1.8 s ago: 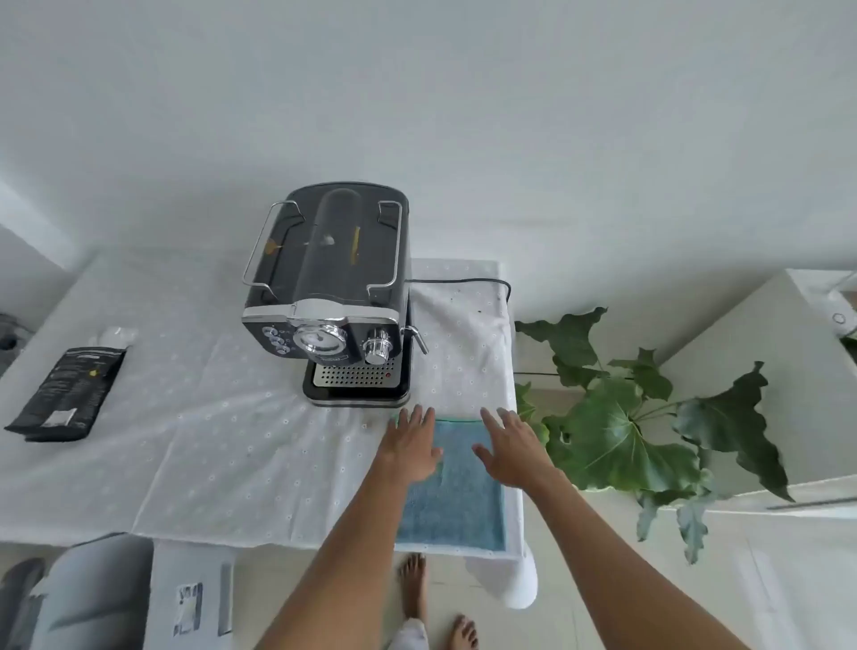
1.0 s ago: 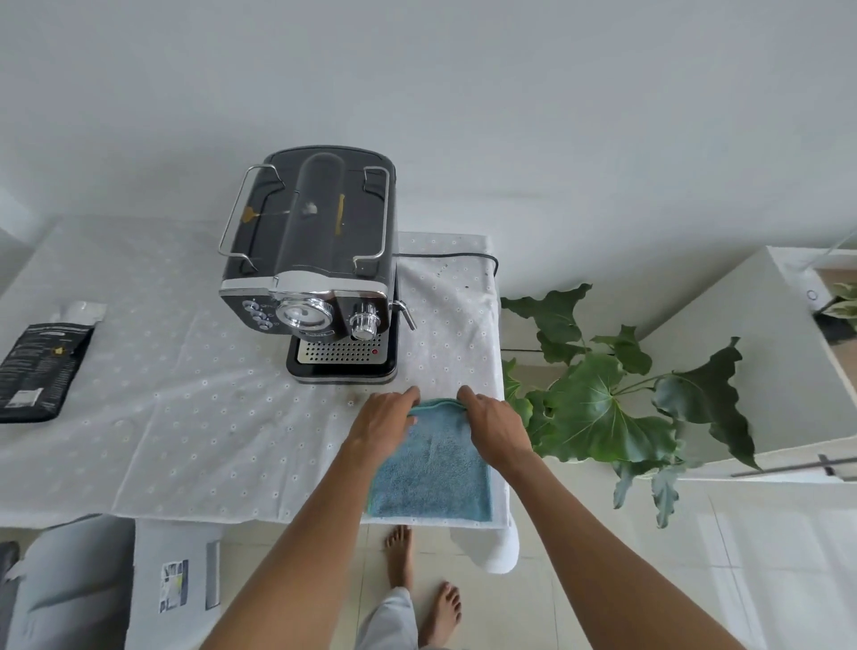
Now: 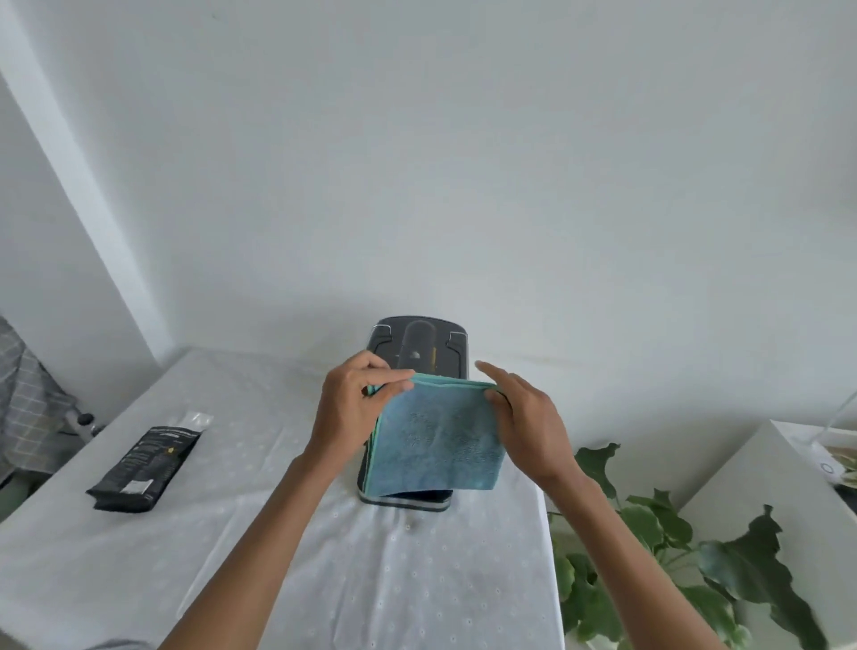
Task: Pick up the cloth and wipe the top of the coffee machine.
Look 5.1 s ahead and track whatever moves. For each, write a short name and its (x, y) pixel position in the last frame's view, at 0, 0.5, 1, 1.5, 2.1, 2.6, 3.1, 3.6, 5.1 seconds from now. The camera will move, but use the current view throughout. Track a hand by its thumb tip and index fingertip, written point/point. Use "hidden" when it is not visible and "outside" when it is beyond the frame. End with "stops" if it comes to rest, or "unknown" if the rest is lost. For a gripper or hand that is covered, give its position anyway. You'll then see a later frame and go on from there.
teal microfiber cloth: (437, 436) (410, 356) (409, 349) (402, 348) (407, 348) (404, 351) (409, 359) stops
black and chrome coffee machine: (418, 370) (418, 370) (418, 370) (402, 388) stops
left hand: (409, 386)/(412, 369) (397, 309)/(398, 302) (347, 334)/(357, 328) (347, 330)/(373, 330) (350, 335)/(370, 333) (353, 334)/(373, 328) (366, 332)/(371, 327) stops
right hand: (495, 392)/(478, 364) (457, 309)/(450, 298) (383, 353)/(388, 338) (369, 360)/(370, 341) (379, 359)/(381, 338) (365, 359)/(371, 341) (374, 357)/(380, 336) (379, 357)/(382, 337) (377, 364)/(381, 342)

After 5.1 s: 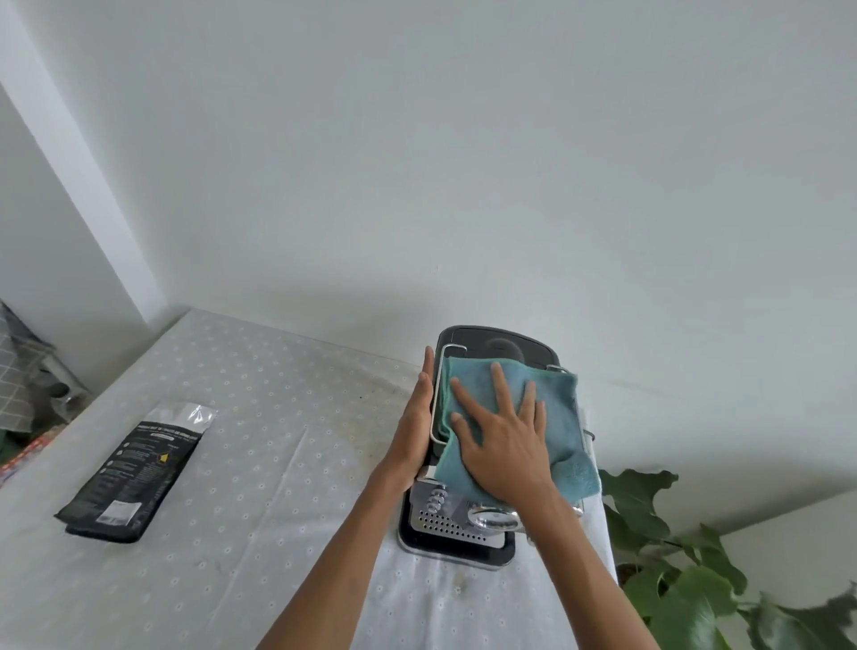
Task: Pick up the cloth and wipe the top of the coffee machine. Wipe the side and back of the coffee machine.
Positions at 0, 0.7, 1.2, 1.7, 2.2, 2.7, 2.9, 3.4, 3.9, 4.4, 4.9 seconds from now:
teal microfiber cloth: (513, 428) (516, 417) (522, 428) (529, 410) (524, 413) (524, 416) (528, 423) (675, 404) (568, 441) (567, 451) (553, 523)
black and chrome coffee machine: (485, 446) (485, 445) (488, 445) (485, 443) (488, 445) (489, 446) (487, 446) (489, 446) (487, 444) (488, 444) (483, 484)
left hand: (435, 370)/(436, 348) (451, 383)/(448, 353) (445, 384)/(448, 351) (449, 383)/(450, 351) (452, 381)/(452, 350) (451, 382)/(451, 349) (450, 380)/(449, 349) (457, 368)/(451, 341) (449, 371)/(446, 348) (478, 383)/(447, 352) (510, 431)/(498, 360)
right hand: (455, 412)/(458, 375) (471, 396)/(480, 358) (479, 417)/(504, 377) (484, 394)/(511, 355) (481, 389)/(505, 351) (486, 397)/(499, 361) (498, 403)/(499, 375) (723, 352)/(684, 345) (567, 413)/(572, 393) (574, 408)/(586, 373) (573, 488)/(629, 476)

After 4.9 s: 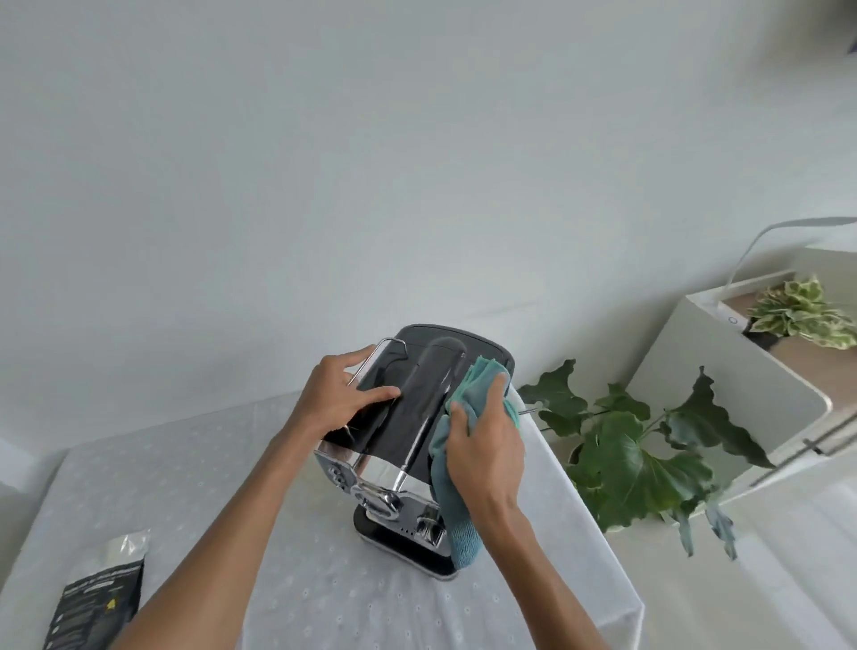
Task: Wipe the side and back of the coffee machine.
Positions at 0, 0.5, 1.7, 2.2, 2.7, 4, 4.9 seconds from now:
teal microfiber cloth: (459, 436) (421, 477) (404, 455) (424, 460) (433, 468) (587, 435) (530, 403)
black and chrome coffee machine: (415, 442) (419, 444) (424, 420) (436, 422) stops
left hand: (401, 388)/(372, 340) (413, 400)/(428, 345) (400, 360)/(401, 331) (415, 466)/(400, 436) (406, 441)/(399, 435) (588, 467)/(576, 445) (531, 427)/(530, 413)
right hand: (461, 403)/(494, 373) (420, 454)/(495, 450) (419, 421)/(449, 402) (427, 428)/(435, 368) (437, 425)/(444, 412) (572, 401)/(562, 358) (509, 375)/(528, 372)

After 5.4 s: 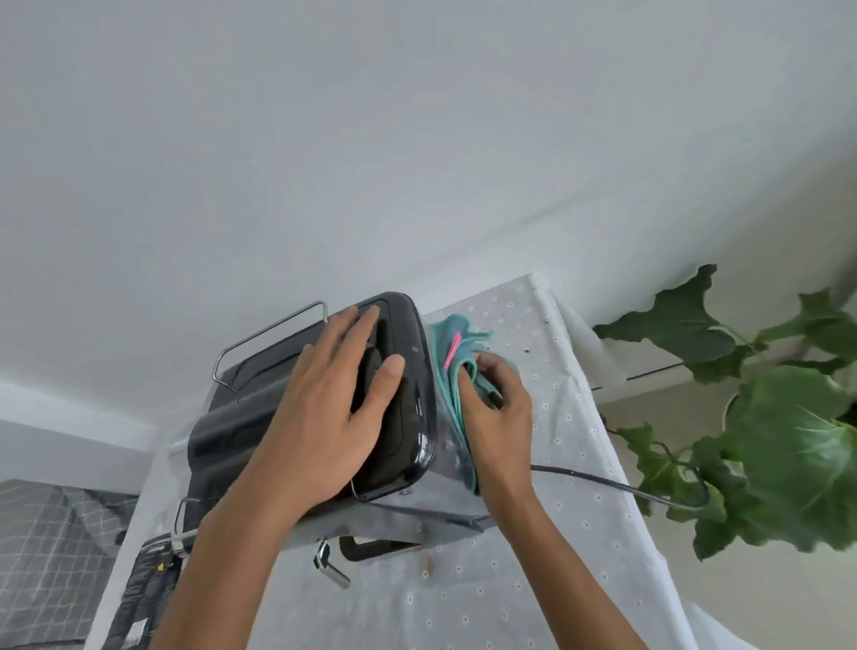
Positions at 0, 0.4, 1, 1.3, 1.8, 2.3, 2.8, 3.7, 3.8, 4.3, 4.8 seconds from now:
teal microfiber cloth: (457, 375) (465, 397) (463, 341) (453, 379) (463, 448) (471, 426) (464, 387) (491, 423) (476, 356) (478, 358) (489, 509)
left hand: (393, 357)/(378, 302) (389, 351)/(379, 300) (406, 361)/(406, 299) (403, 359)/(403, 299) (403, 360)/(404, 300) (403, 360)/(404, 300) (405, 359)/(407, 301) (408, 357)/(408, 301) (409, 356)/(410, 301) (404, 360)/(406, 302) (402, 357)/(402, 303)
right hand: (451, 365)/(456, 362) (455, 394)/(437, 383) (450, 372)/(435, 374) (442, 347)/(413, 346) (465, 388)/(434, 342) (462, 419)/(436, 363) (440, 388)/(427, 328) (461, 406)/(456, 351) (431, 339)/(424, 292) (436, 323)/(407, 312) (464, 477)/(470, 418)

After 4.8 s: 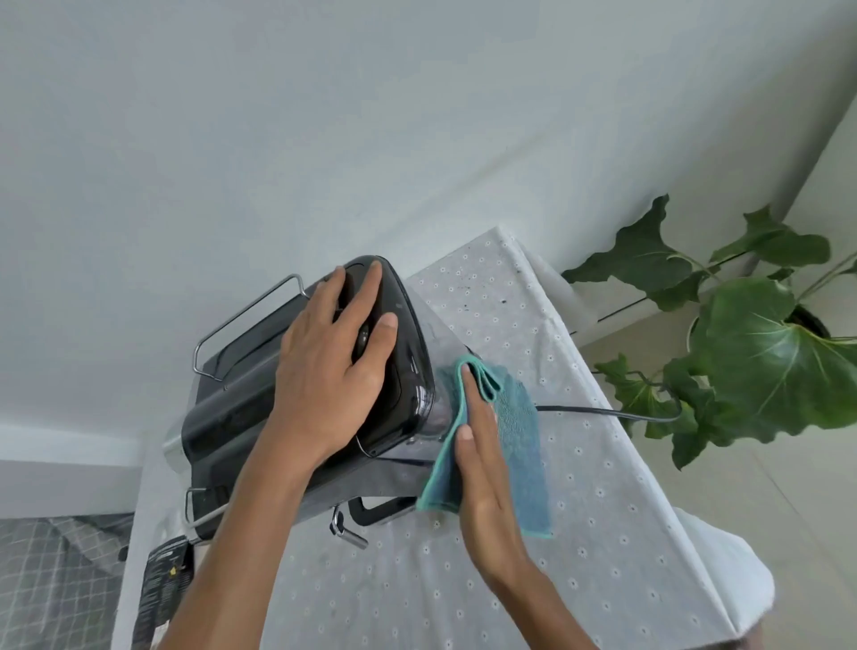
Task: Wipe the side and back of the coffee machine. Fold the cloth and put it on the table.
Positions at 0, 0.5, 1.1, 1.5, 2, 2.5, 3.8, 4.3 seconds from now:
teal microfiber cloth: (493, 442) (479, 388) (499, 468) (480, 491) (475, 503) (408, 531) outside outside
black and chrome coffee machine: (327, 399) (327, 396) (337, 392) (334, 394) (336, 397) (328, 412) (337, 419) (337, 419)
left hand: (388, 312)/(379, 261) (386, 310)/(376, 261) (386, 313)/(376, 262) (383, 353)/(381, 282) (384, 357)/(380, 284) (341, 383)/(364, 324) outside outside
right hand: (465, 417)/(462, 363) (464, 369)/(445, 334) (482, 458)/(515, 426) (458, 460)/(503, 431) (460, 454)/(500, 438) (442, 513)/(437, 490) outside/(514, 427) outside/(530, 614)

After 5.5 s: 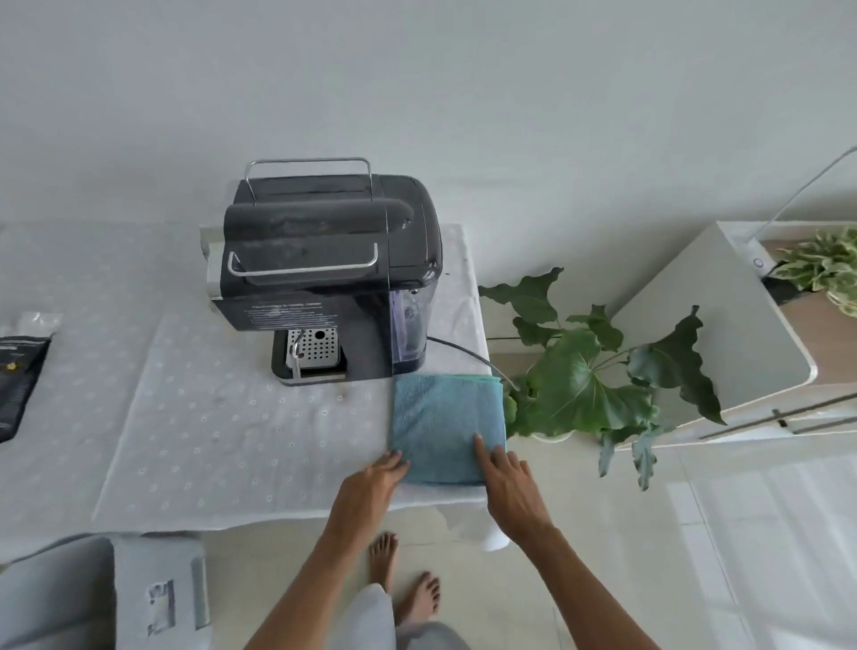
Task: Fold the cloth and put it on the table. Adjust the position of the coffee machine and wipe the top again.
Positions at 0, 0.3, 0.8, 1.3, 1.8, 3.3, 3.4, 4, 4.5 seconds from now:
teal microfiber cloth: (449, 428) (449, 435) (446, 447) stops
black and chrome coffee machine: (335, 275) (335, 275) (335, 275) (335, 275) (332, 277) (293, 273) (297, 277) (291, 272) (291, 272)
left hand: (391, 492)/(407, 467) (380, 526)/(403, 492) (425, 506)/(414, 460) (412, 327)/(415, 262) (310, 167)/(322, 134) (214, 192)/(184, 169) (222, 196)/(191, 171) (219, 338)/(172, 294) (412, 424)/(406, 384)
right hand: (502, 494)/(484, 440) (516, 507)/(485, 453) (467, 510)/(483, 460) (499, 310)/(534, 278) (339, 250)/(404, 249) (307, 182)/(323, 177) (319, 186)/(328, 182) (441, 361)/(459, 330) (449, 416)/(461, 381)

